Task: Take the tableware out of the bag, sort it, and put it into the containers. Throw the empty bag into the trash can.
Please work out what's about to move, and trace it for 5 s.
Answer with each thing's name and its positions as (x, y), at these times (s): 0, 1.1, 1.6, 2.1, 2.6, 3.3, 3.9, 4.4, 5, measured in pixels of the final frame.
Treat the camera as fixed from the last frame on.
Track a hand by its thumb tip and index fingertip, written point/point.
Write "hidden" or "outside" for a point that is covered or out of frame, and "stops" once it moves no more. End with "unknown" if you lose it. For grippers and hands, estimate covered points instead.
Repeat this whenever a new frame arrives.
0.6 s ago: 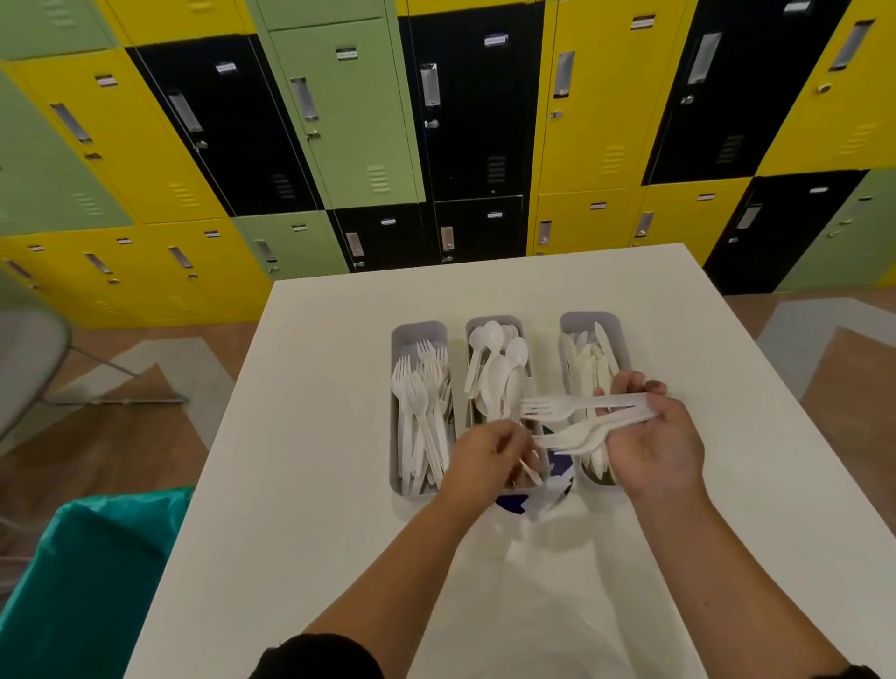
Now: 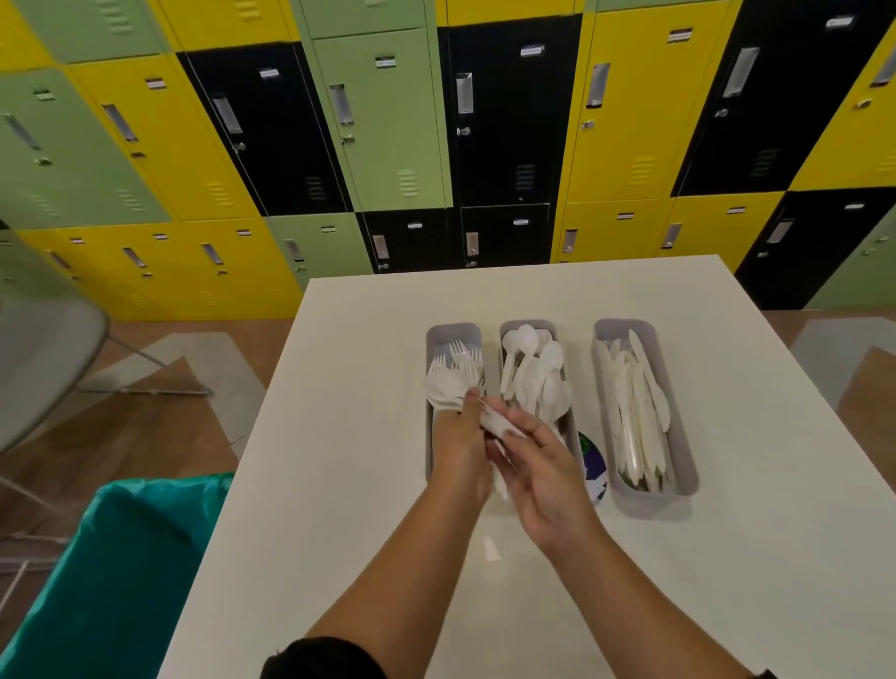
bunch of white plastic forks: (473, 403) (455, 410) (454, 417) (454, 417) (454, 417) (454, 417) (454, 417) (454, 417) hidden
translucent white plastic bag: (525, 616) (525, 616) outside outside outside (486, 627) (405, 615) outside outside
left hand: (476, 392)/(497, 397) (465, 445)/(436, 396) outside/(524, 640) outside/(439, 634) outside/(465, 667) (475, 650)/(433, 629) (421, 629)/(388, 591) outside outside
right hand: (499, 433)/(496, 415) (462, 554)/(459, 503) outside/(508, 627) outside/(502, 667) (541, 654)/(508, 655) outside/(505, 589) (415, 639)/(396, 633) (203, 676)/(198, 654) outside

